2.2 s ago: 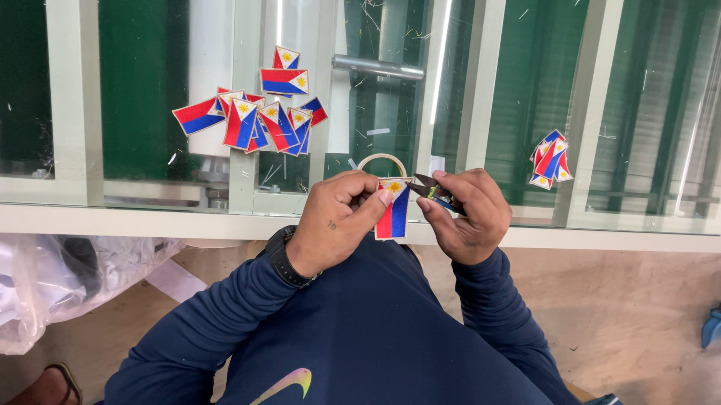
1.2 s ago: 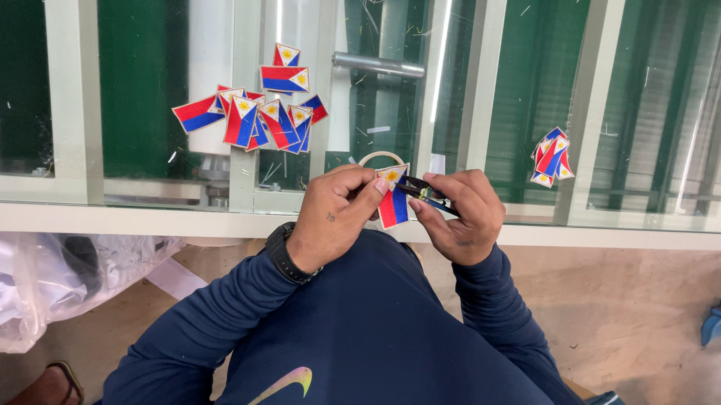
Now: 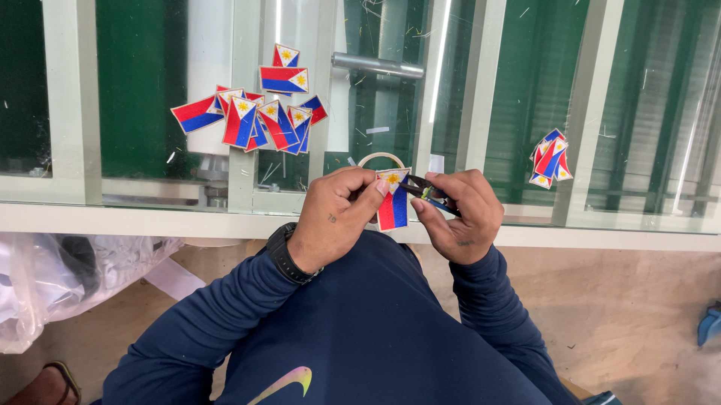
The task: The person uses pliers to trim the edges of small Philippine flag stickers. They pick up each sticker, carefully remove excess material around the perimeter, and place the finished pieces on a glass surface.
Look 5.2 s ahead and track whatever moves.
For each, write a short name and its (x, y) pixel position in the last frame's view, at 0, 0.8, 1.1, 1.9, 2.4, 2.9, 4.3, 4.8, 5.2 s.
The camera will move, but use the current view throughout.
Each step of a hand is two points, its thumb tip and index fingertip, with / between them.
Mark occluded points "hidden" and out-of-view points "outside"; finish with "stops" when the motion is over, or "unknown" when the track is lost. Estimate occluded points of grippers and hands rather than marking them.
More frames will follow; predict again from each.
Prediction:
Philippine flag patch: (392, 199) (392, 200) (393, 201) (393, 216) (393, 212) (395, 203) (395, 209) stops
black thread snips: (430, 194) (430, 194) (430, 195) (420, 212) (417, 223) (441, 209) (427, 205) (425, 207) (418, 214)
left hand: (383, 184)/(385, 185) (383, 185)/(384, 186) (383, 186)/(389, 189) (388, 186)/(394, 201) (384, 181)/(394, 197) (381, 181)/(389, 188) (383, 184)/(391, 193) (382, 182)/(392, 197) (386, 184)/(398, 199)
right hand: (414, 196)/(434, 175) (413, 196)/(433, 176) (412, 195)/(433, 178) (408, 209)/(425, 202) (413, 212)/(422, 217) (425, 213)/(444, 190) (412, 209)/(431, 190) (412, 209)/(430, 195) (412, 212)/(427, 207)

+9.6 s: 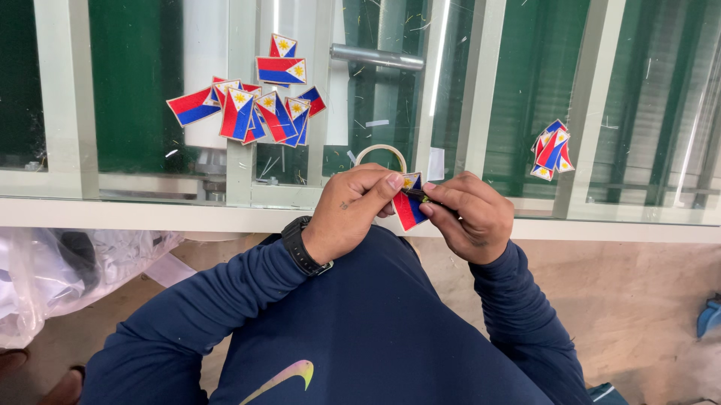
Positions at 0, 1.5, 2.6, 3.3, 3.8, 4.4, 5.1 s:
Philippine flag patch: (409, 201) (397, 225) (403, 203) (411, 208) (414, 208) (405, 201) (401, 191)
black thread snips: (428, 199) (417, 219) (434, 204) (432, 201) (486, 172) (446, 181) (451, 184)
left hand: (395, 177)/(407, 189) (403, 193)/(402, 208) (390, 178)/(399, 187) (394, 183)/(408, 193) (395, 182)/(409, 189) (379, 166)/(383, 167) (400, 188)/(400, 170)
right hand: (421, 203)/(429, 189) (421, 224)/(428, 216) (425, 210)/(440, 187) (423, 208)/(440, 190) (493, 179)/(489, 164) (424, 183)/(425, 187) (435, 186)/(451, 166)

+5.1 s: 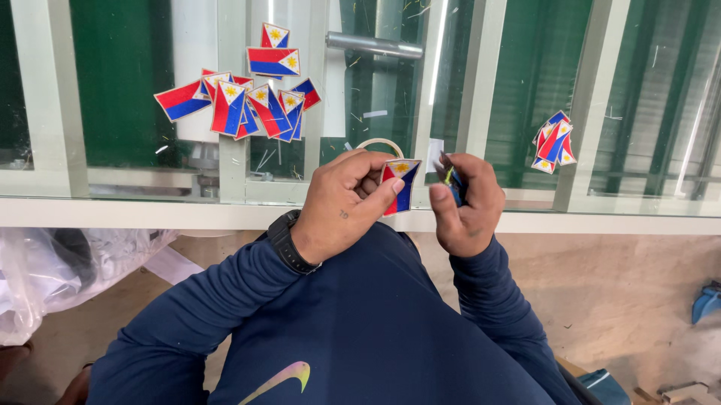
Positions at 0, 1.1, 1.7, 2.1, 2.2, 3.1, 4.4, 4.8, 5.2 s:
Philippine flag patch: (398, 187) (402, 192) (401, 204) (399, 186) (397, 186) (390, 205) (393, 199) (392, 199) (391, 207)
black thread snips: (449, 179) (449, 185) (453, 182) (449, 176) (449, 174) (440, 184) (485, 156) (481, 147) (446, 191)
left hand: (397, 184)/(396, 165) (400, 190)/(399, 172) (397, 190)/(399, 191) (394, 182)/(395, 172) (397, 187)/(397, 178) (397, 203)/(405, 183) (400, 198)/(407, 179) (396, 197)/(400, 185) (396, 206)/(407, 185)
right hand: (433, 182)/(450, 160) (431, 188)/(450, 162) (430, 193)/(437, 175) (426, 176)/(428, 176) (433, 178)/(434, 167) (428, 192)/(446, 167) (463, 175)/(460, 147) (469, 151)/(452, 155) (433, 201)/(448, 168)

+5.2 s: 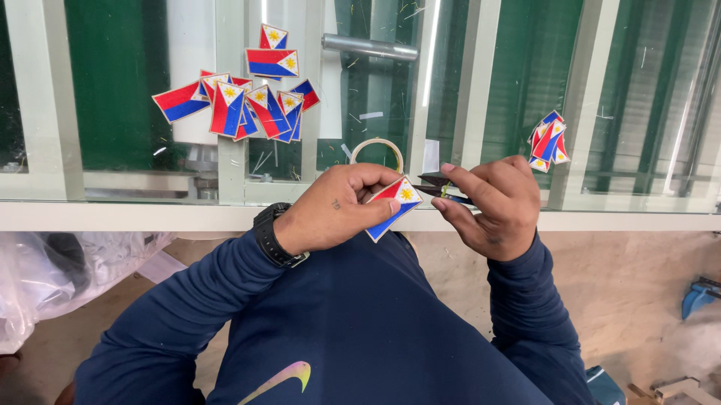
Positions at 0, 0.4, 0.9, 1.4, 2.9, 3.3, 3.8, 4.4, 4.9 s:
black thread snips: (446, 190) (446, 190) (443, 192) (442, 195) (444, 199) (456, 210) (446, 198) (453, 193) (448, 196)
left hand: (397, 206)/(407, 184) (397, 206)/(407, 189) (397, 210)/(409, 193) (398, 210)/(413, 201) (402, 203)/(415, 209) (403, 197)/(423, 202) (402, 196)/(413, 199) stops
right hand: (433, 200)/(448, 168) (438, 202)/(448, 166) (435, 203)/(444, 169) (431, 208)/(440, 174) (435, 213)/(443, 179) (440, 221)/(453, 188) (436, 212)/(445, 178) (444, 198)/(450, 176) (437, 208)/(450, 177)

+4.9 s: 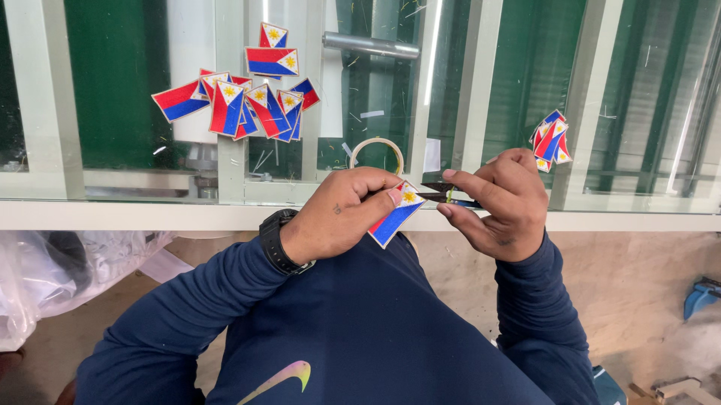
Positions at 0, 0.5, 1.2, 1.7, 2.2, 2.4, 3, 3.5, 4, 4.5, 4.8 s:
black thread snips: (448, 195) (446, 197) (442, 193) (440, 194) (449, 199) (444, 197) (437, 194) (447, 203) (445, 196) (451, 214) (438, 198)
right hand: (437, 206)/(451, 175) (438, 211)/(447, 179) (432, 204)/(442, 172) (429, 207)/(440, 175) (434, 206)/(447, 181) (434, 206)/(446, 177) (427, 207)/(438, 177) (434, 213)/(448, 186) (432, 203)/(448, 177) (434, 216)/(454, 191) (429, 205)/(442, 179)

